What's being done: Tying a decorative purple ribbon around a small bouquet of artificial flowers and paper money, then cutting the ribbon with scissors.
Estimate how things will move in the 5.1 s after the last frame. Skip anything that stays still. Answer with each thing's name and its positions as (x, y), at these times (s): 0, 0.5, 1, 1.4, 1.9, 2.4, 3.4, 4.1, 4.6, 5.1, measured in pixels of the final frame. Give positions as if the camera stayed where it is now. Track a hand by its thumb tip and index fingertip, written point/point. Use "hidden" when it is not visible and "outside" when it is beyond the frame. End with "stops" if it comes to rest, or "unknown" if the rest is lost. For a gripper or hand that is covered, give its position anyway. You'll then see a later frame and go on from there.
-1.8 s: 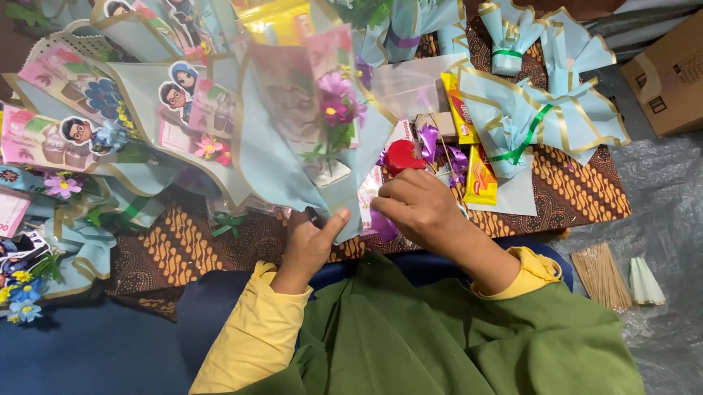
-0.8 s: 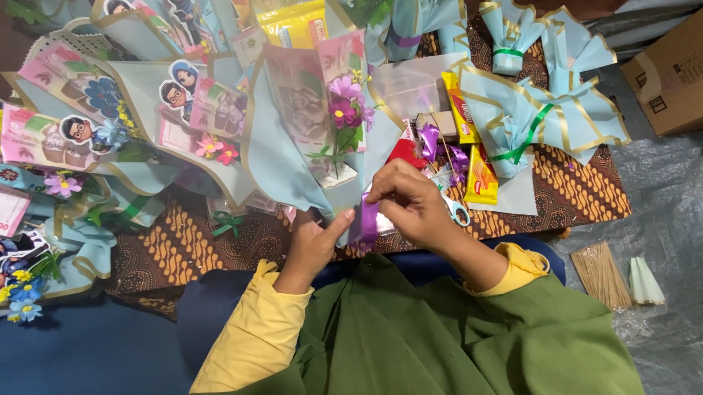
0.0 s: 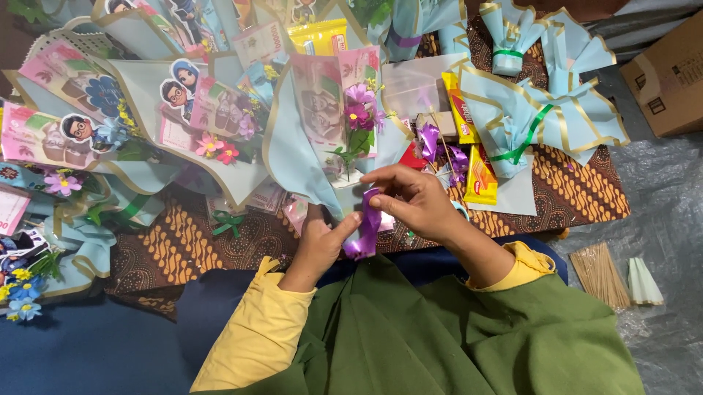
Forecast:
light-blue wrapped money bouquet with purple flowers: (337, 132) (341, 135) (337, 132) (328, 133) (320, 131) (300, 137) (355, 149) (361, 163) stops
purple ribbon strip: (369, 219) (375, 198) (381, 209) (382, 212) (367, 210) (355, 208) (396, 188) (379, 192) (352, 205) (365, 205)
left hand: (367, 215)/(336, 183) (374, 219)/(344, 188) (370, 216)/(336, 182) (369, 211)/(332, 180) (363, 212)/(331, 184) (362, 210)/(352, 206) (381, 205)/(343, 190) (361, 215)/(341, 178) (353, 202)/(365, 208) (358, 209)/(363, 206)
right hand: (371, 200)/(363, 180) (371, 199)/(378, 186) (366, 186)/(364, 185) (361, 196)/(372, 188) (363, 198)/(368, 191) (356, 206)/(361, 197) (401, 189)/(406, 187) (387, 200)/(393, 195) (359, 214)/(363, 203) (369, 201)/(369, 197)

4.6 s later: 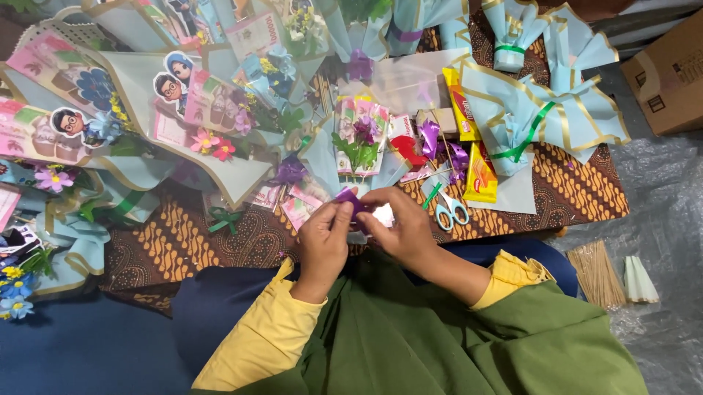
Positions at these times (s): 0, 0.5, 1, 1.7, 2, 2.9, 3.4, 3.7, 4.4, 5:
purple ribbon strip: (350, 203) (363, 203) (357, 206) (360, 202) (368, 200) (365, 202) (357, 188) (349, 192) (349, 197) (340, 202)
left hand: (351, 199)/(363, 206) (356, 207)/(361, 204) (348, 203)/(351, 200) (356, 215)/(361, 188) (359, 214)/(367, 184) (346, 206)/(350, 201) (312, 191)/(319, 183) (341, 202)/(343, 199) (349, 203)/(347, 196) (337, 196)/(338, 199)
right hand: (357, 212)/(361, 201) (368, 198)/(367, 194) (362, 207)/(366, 199) (361, 213)/(370, 207) (372, 202)/(374, 195) (377, 199)/(393, 203) (386, 192)/(377, 175) (368, 199)/(373, 195) (360, 216)/(348, 201) (351, 217)/(353, 204)

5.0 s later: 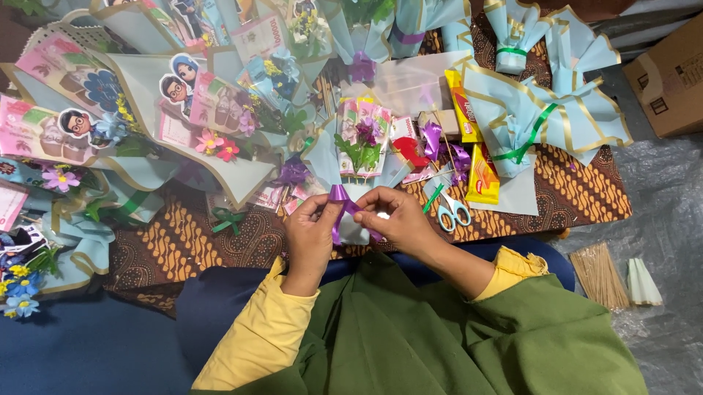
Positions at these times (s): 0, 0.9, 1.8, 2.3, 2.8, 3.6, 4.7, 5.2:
left hand: (341, 197)/(341, 200) (352, 201)/(351, 205) (340, 198)/(336, 192) (346, 203)/(342, 195) (346, 203)/(341, 197) (335, 199)/(331, 193) (341, 202)/(329, 192) (339, 202)/(324, 188)
right hand: (354, 217)/(357, 205) (360, 211)/(358, 201) (363, 219)/(354, 204) (358, 217)/(357, 198) (359, 214)/(359, 206) (361, 207)/(356, 187) (367, 203)/(358, 205) (352, 216)/(355, 196)

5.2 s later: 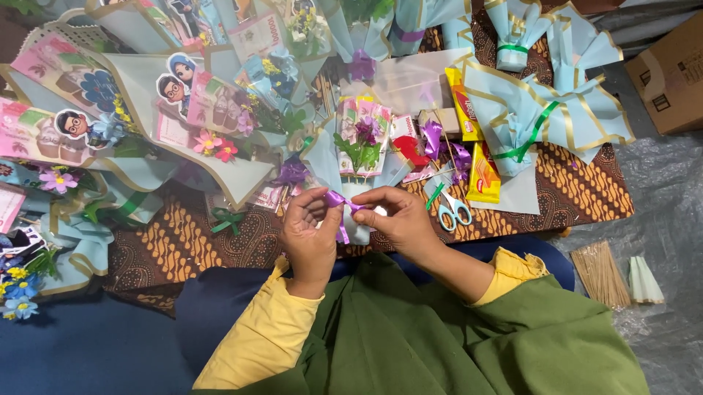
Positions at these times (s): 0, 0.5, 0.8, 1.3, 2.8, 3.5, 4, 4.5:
purple ribbon strip: (344, 204) (347, 204) (350, 205) (352, 199) (346, 210) (358, 187) (352, 201) (355, 199)
left hand: (338, 203)/(322, 189) (347, 206)/(331, 192) (353, 210)/(344, 193) (347, 207)/(337, 185) (341, 205)/(327, 188) (341, 205)/(332, 183) (306, 209)/(349, 176) (328, 196)/(334, 191)
right hand: (350, 218)/(354, 197) (359, 203)/(362, 200) (359, 202)/(362, 199) (358, 210)/(363, 185) (356, 210)/(353, 187) (387, 193)/(377, 163) (377, 205)/(364, 178) (377, 201)/(381, 201)

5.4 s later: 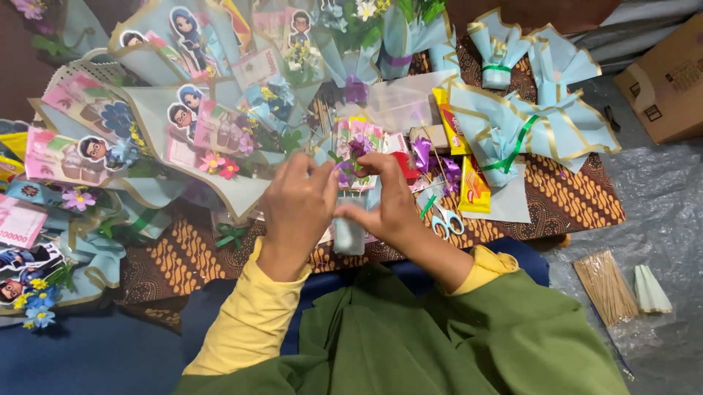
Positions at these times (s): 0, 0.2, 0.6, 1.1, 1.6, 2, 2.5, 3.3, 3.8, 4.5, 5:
purple ribbon strip: (345, 170) (362, 157) (357, 180) (351, 176) (340, 182) (342, 182) (340, 194) (346, 192) (336, 190) stops
left hand: (333, 169)/(330, 164) (346, 166)/(344, 154) (331, 166)/(323, 159) (351, 188)/(351, 175) (341, 179)/(334, 165) (347, 183)/(334, 161) (336, 181)/(315, 157) (345, 181)/(318, 160) (335, 183)/(310, 163) (337, 181)/(323, 168) (334, 181)/(319, 166)
right hand: (338, 203)/(363, 159) (361, 163)/(369, 143) (356, 171)/(352, 177) (356, 174)/(357, 172) (354, 179)/(354, 181) (348, 189)/(352, 170) (342, 210)/(343, 186) (342, 195)/(345, 187) (339, 206)/(341, 194) (340, 192)/(342, 173) (349, 196)/(346, 191)

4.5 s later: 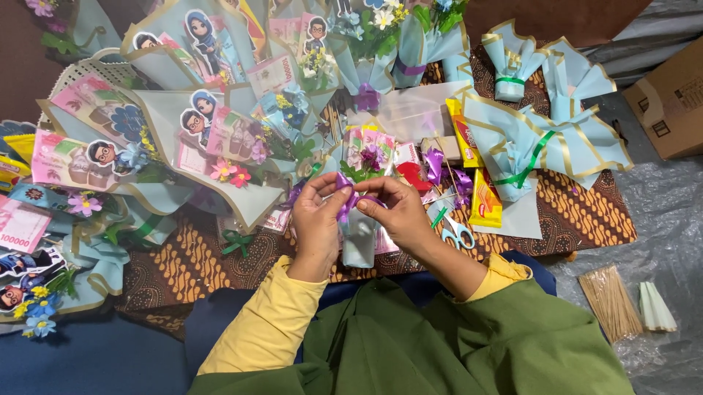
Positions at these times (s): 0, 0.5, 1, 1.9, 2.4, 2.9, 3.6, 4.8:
purple ribbon strip: (348, 196) (349, 196) (365, 198) (366, 195) (348, 192) (349, 193) (361, 202) (365, 198)
left hand: (349, 188)/(334, 175) (347, 189)/(331, 173) (367, 203)/(358, 190) (362, 197)/(354, 186) (352, 187)/(341, 176) (350, 181)/(346, 184) (358, 191)/(352, 193) (361, 196)/(361, 188)
right hand: (353, 201)/(355, 182) (361, 205)/(358, 199) (372, 186)/(364, 177) (379, 181)/(371, 169) (355, 208)/(355, 191) (358, 205)/(361, 171) (363, 198)/(360, 184) (369, 196)/(373, 192)

